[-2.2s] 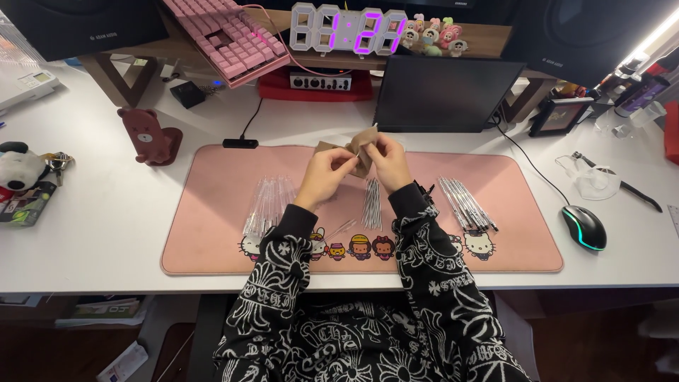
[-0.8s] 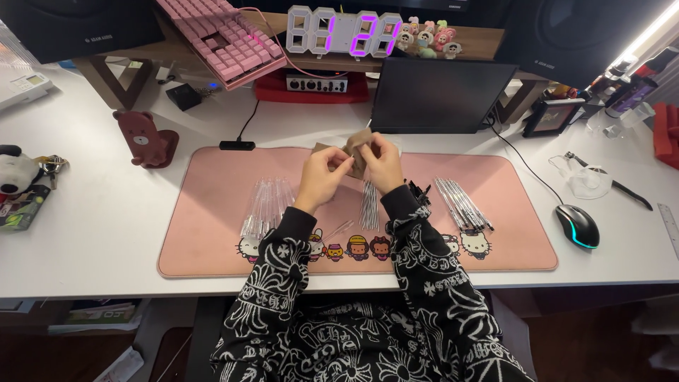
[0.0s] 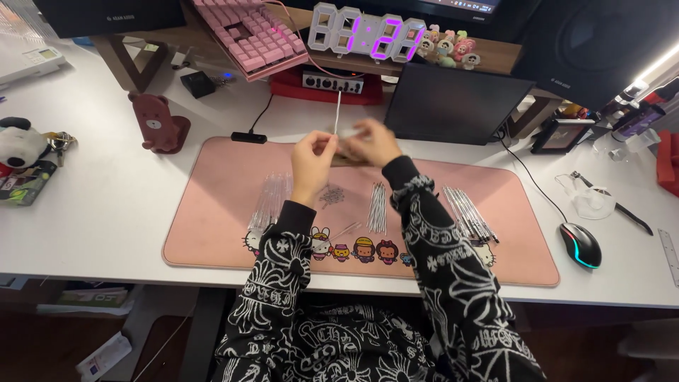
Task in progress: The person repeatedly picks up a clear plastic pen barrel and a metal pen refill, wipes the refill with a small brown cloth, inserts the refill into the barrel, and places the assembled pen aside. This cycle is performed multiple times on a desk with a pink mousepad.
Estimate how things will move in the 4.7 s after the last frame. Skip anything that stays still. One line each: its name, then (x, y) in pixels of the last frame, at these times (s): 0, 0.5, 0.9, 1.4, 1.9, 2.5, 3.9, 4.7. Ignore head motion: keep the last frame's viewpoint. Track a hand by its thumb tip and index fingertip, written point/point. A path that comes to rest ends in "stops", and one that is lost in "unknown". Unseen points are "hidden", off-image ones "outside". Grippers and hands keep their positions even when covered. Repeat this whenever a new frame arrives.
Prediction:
thin metal pen refill: (337, 115) (381, 143) (399, 145) (404, 145) (408, 145) (403, 146) (362, 171) hidden
clear plastic pen barrel: (345, 231) (345, 231) (351, 218) (360, 200) (370, 180) (364, 191) (358, 179) (353, 211)
left hand: (336, 137)/(338, 140) (371, 164)/(372, 166) (357, 220)/(350, 212) (360, 219)/(350, 218) (372, 169)/(380, 168) (374, 174)/(380, 175) (363, 163)/(370, 162) (359, 209)/(359, 205)
right hand: (349, 143)/(353, 127) (386, 133)/(377, 135) (416, 131)/(414, 129) (416, 132)/(412, 129) (422, 133)/(429, 122) (421, 134)/(429, 123) (377, 151)/(372, 148) (416, 182)/(416, 179)

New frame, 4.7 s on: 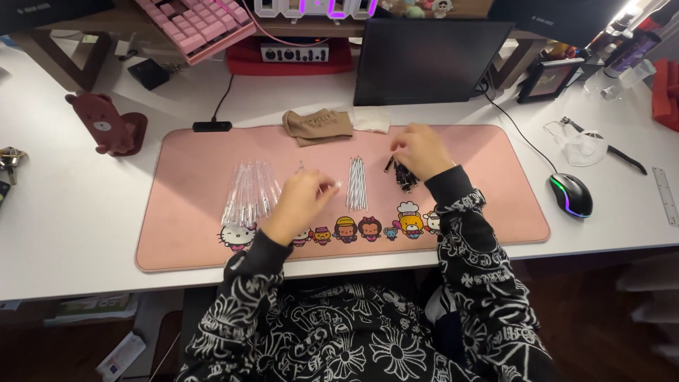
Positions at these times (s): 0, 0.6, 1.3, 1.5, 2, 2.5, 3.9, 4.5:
small brown cloth: (317, 126) (317, 126) (317, 126) (317, 126) (317, 126) (306, 126) (331, 130) (331, 130)
clear plastic pen barrel: (329, 194) (326, 211) (316, 220) stops
small black pen clicker piece: hidden hidden (362, 155) (345, 143) (283, 110) (296, 105) hidden hidden
left hand: (335, 191)/(335, 186) (332, 212)/(326, 207) (335, 207)/(326, 197) (338, 172)/(342, 163) (284, 126)/(290, 131) (295, 115)/(300, 122) (331, 131)/(335, 137) (329, 131)/(333, 138)
right hand: (395, 153)/(395, 150) (382, 165)/(381, 158) (364, 159)/(366, 154) (346, 138)/(341, 135) (304, 107)/(307, 106) (318, 106)/(318, 103) (339, 123)/(336, 125) (338, 123)/(341, 127)

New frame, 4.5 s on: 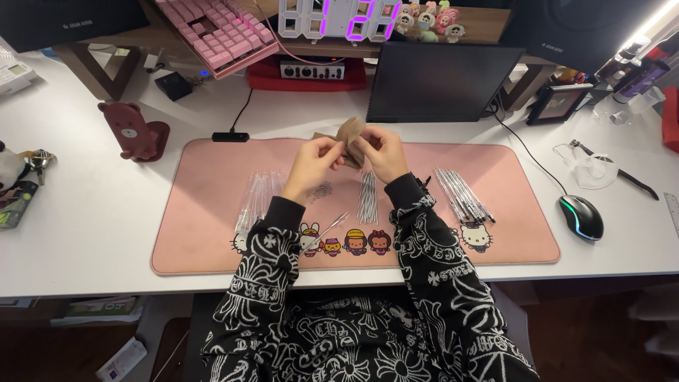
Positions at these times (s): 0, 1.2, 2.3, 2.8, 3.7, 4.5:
left hand: (343, 144)/(347, 150) (345, 142)/(344, 141) (339, 137)/(342, 131) (348, 144)/(345, 137) stops

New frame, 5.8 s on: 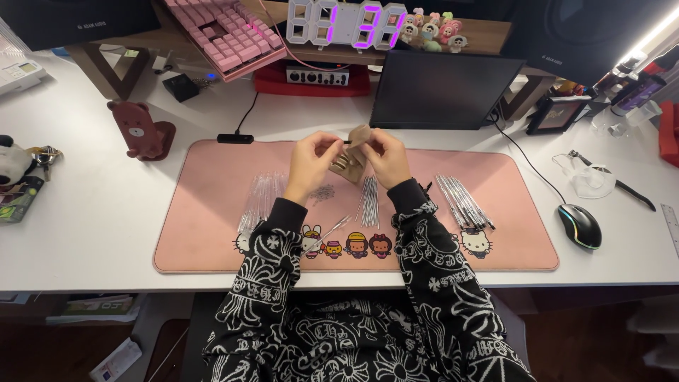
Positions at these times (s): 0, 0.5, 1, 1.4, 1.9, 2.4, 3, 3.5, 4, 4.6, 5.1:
left hand: (343, 142)/(343, 141) (351, 147)/(350, 145) (349, 148)/(349, 145) (350, 149)/(350, 146) (347, 146)/(347, 147) (352, 149)/(351, 146) (349, 143)/(346, 140) (338, 133)/(337, 128) (354, 151)/(351, 145) (349, 144)/(355, 155) (349, 147)/(349, 152)

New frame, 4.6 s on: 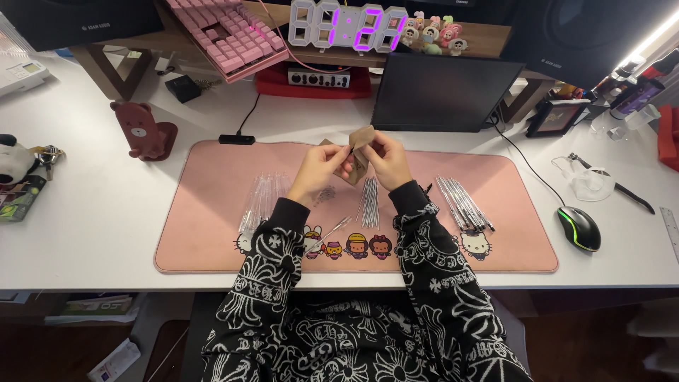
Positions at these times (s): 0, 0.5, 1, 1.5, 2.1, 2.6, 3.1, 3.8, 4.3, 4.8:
small brown cloth: (358, 154) (357, 154) (358, 153) (357, 154) (348, 145) (341, 143) stops
clear plastic pen barrel: (331, 232) (331, 232) (331, 232) (331, 232) (331, 232) (331, 232) (331, 232) (339, 224) (345, 217) (354, 175)
small black pen clicker piece: (350, 152) hidden hidden hidden (338, 134) (317, 119) (346, 141) (368, 146) (382, 140) (389, 144)
left hand: (350, 146)/(355, 157) (350, 148)/(349, 154) (349, 147)/(355, 162) (349, 148)/(354, 155) (333, 138)/(336, 141) (312, 126)/(320, 133) (343, 147)/(349, 153) (340, 238)/(337, 229) (346, 219)/(346, 214) (363, 164)/(360, 154)
right hand: (358, 142)/(355, 141) (359, 142)/(356, 140) (356, 141)/(354, 140) (360, 142)/(359, 145) (355, 126)/(354, 127) (351, 110)/(353, 110) (350, 137)/(346, 132) (375, 136)/(372, 128) (394, 131)/(394, 124) (399, 130)/(399, 126)

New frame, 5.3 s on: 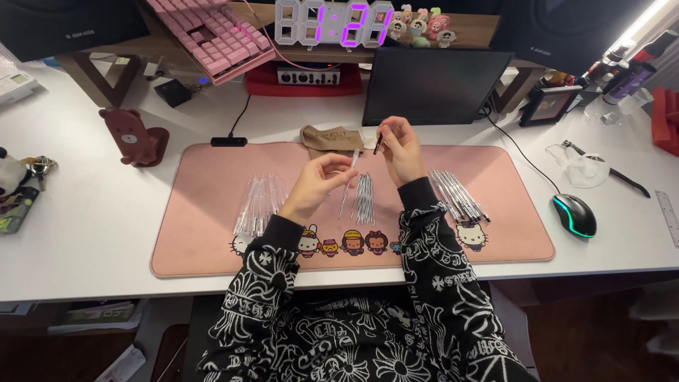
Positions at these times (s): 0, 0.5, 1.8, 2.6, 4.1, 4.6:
small black pen clicker piece: (378, 143) (373, 147) (370, 146) (369, 146) (353, 153) (352, 154)
right hand: (383, 125)/(384, 122) (379, 130)/(378, 128) (379, 130)/(380, 127) (378, 130)/(379, 127) (357, 142)/(355, 141) (363, 141)/(355, 133)

